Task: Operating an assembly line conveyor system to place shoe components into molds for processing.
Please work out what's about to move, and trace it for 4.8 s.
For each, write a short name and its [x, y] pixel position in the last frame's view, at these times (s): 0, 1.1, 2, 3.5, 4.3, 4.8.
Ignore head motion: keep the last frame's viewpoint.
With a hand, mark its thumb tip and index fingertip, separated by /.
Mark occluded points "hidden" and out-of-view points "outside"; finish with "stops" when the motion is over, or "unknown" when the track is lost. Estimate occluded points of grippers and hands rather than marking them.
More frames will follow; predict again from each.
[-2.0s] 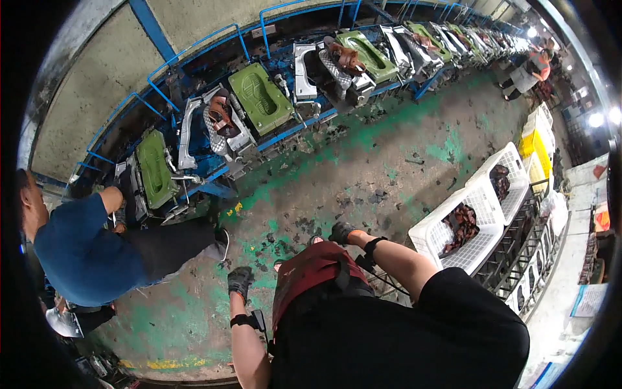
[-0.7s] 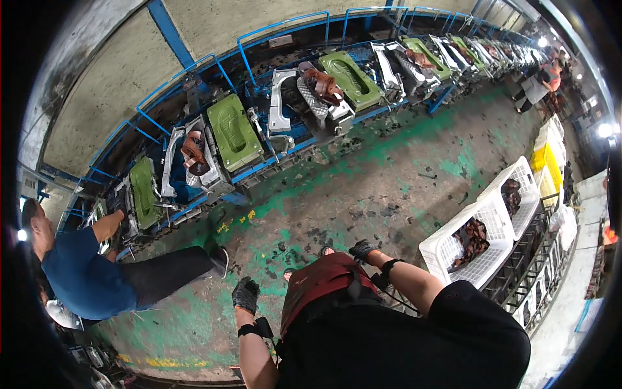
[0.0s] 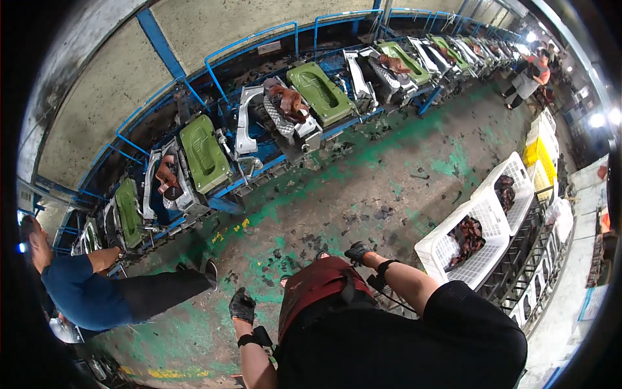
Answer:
left hand: [239, 292]/[242, 288] [272, 280]/[275, 283] [302, 266]/[310, 269] [385, 230]/[391, 231] [436, 209]/[439, 210] [431, 214]/[434, 223]
right hand: [346, 253]/[350, 259] [379, 237]/[382, 242] [407, 221]/[409, 226] [438, 200]/[438, 205] [458, 188]/[459, 192] [460, 193]/[460, 194]

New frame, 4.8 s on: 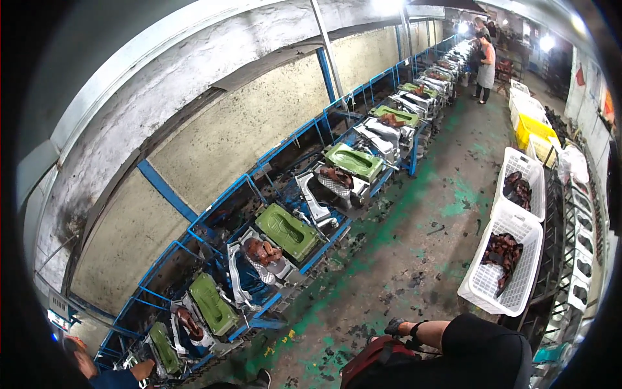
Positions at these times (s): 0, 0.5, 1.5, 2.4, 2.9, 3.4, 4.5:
left hand: outside [323, 384]/outside [353, 363]/[357, 368] [389, 321]/[396, 323] [380, 327]/[383, 333] [372, 296]/[374, 297] [392, 150]/[393, 149]
right hand: [388, 335]/[392, 333] [396, 320]/[401, 322] [419, 299]/[414, 298] [441, 271]/[438, 270] [448, 257]/[445, 257] [450, 213]/[450, 214] [435, 134]/[437, 139]

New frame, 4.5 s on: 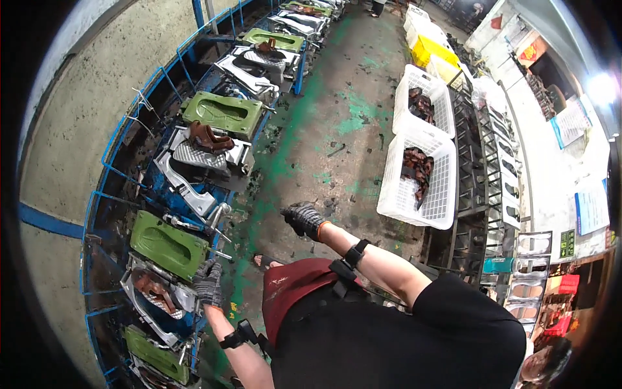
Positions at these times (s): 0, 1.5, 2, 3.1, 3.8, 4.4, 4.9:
brown sandal upper with black insole: [209, 138] [208, 155] [207, 158] [182, 177] [188, 128] [180, 128] [170, 117]
quilted metal shoe last: [199, 158] [192, 173] [207, 180] [221, 188] [228, 141] [222, 139] hidden
left hand: [215, 265]/[216, 262] [195, 183]/[193, 182] [202, 179]/[193, 181] [199, 195]/[195, 191] [216, 169]/[217, 166] [216, 156]/[217, 155] [192, 146]/[189, 150]
right hand: [283, 214]/[286, 221] [210, 129]/[218, 130] [206, 131]/[213, 131] [190, 172]/[188, 174] [198, 151]/[193, 151] [195, 146]/[188, 148] [187, 139]/[183, 136]

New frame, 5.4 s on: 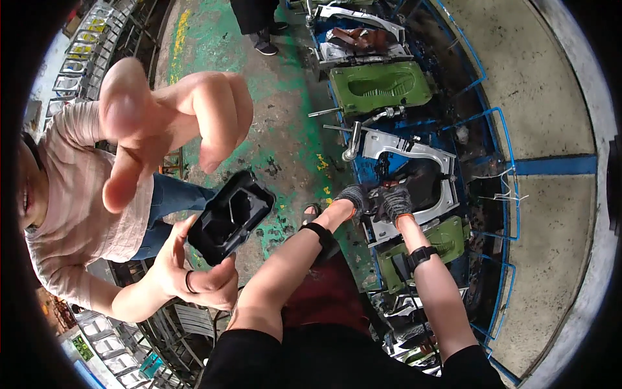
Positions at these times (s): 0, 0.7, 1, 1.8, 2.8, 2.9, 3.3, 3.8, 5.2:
brown sandal upper with black insole: [413, 190] [421, 187] [427, 184] [428, 187] [416, 191] [424, 189] [412, 192] [419, 185] [436, 187]
silver hinged mold frame: [406, 183] [406, 183] [406, 183] [406, 183] [406, 183] [406, 183] [406, 183] [406, 183] [420, 184]
left hand: [376, 208]/[377, 192] [384, 211]/[383, 190] [387, 207]/[386, 187] [377, 216]/[373, 202] [422, 178]/[429, 164] [424, 175]/[433, 163] [389, 176]/[398, 167] [411, 179]/[413, 177] [384, 193]/[403, 173]
right hand: [380, 192]/[385, 191] [387, 202]/[395, 187] [391, 188]/[403, 180] [389, 192]/[398, 187] [429, 202]/[431, 210] [435, 202]/[435, 209] [417, 210]/[418, 211] [414, 213]/[418, 214] [401, 202]/[431, 186]

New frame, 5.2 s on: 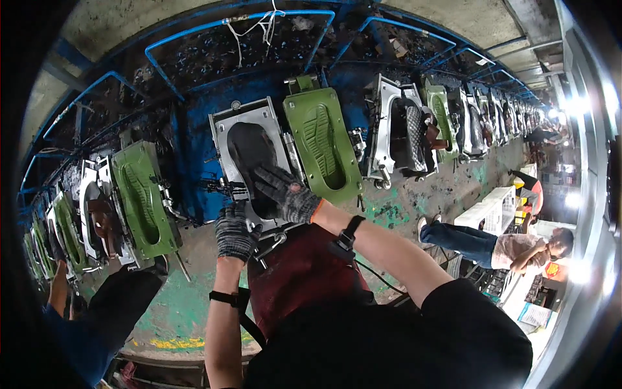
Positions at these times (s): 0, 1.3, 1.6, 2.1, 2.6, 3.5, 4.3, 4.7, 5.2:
brown sandal upper with black insole: [432, 134] [432, 134] [432, 134] [432, 134] [432, 134] [435, 106] [405, 150] [404, 131] [410, 126]
silver hinged mold frame: [253, 167] [253, 173] [262, 169] [263, 167] [273, 158] stops
left hand: [258, 227]/[239, 203] [286, 165]/[263, 136] [280, 148]/[262, 130] [238, 193]/[245, 196] [342, 167]/[341, 155] [413, 112]/[408, 109] [390, 141]/[383, 139] [388, 118]/[382, 117] [409, 146]/[397, 139]
right hand: [267, 211]/[253, 181] [286, 246]/[288, 242] [287, 248]/[284, 239] [302, 237]/[280, 230] [372, 192]/[374, 189] [444, 124]/[443, 126] [407, 144]/[404, 143] [412, 136]/[410, 131] [403, 129]/[397, 125]

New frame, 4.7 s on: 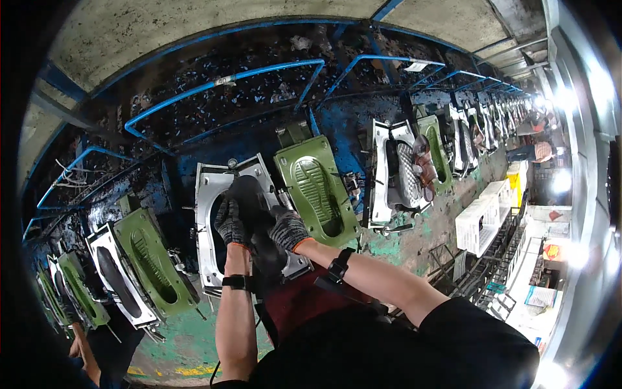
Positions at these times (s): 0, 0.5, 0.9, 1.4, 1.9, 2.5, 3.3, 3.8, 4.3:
brown sandal upper with black insole: [255, 222] [258, 217] [253, 233] [254, 234] [260, 230] [258, 231] [256, 237] stops
brown sandal upper with black insole: [424, 162] [424, 162] [424, 162] [424, 162] [424, 162] [424, 162] [424, 162] [413, 179] [392, 137]
quilted metal shoe last: [408, 173] [408, 173] [408, 173] [408, 173] [408, 173] [408, 173] [408, 173] [408, 173] [400, 197]
silver hinged mold frame: [243, 222] [243, 222] [236, 228] [252, 235] [255, 228] [257, 229] [253, 236] stops
left hand: [237, 203]/[233, 199] [260, 243]/[248, 232] [244, 297]/[226, 281] [260, 222]/[247, 201] [278, 223]/[257, 195] [251, 210]/[232, 191] [331, 222]/[324, 204] [424, 212]/[423, 204] [388, 188]/[383, 181]
right hand: [267, 226]/[272, 213] [228, 239]/[220, 234] [246, 237]/[231, 224] [274, 298]/[271, 266] [294, 276]/[285, 267] [288, 295]/[286, 291] [357, 271]/[354, 259] [427, 195]/[428, 186] [405, 159]/[405, 155]

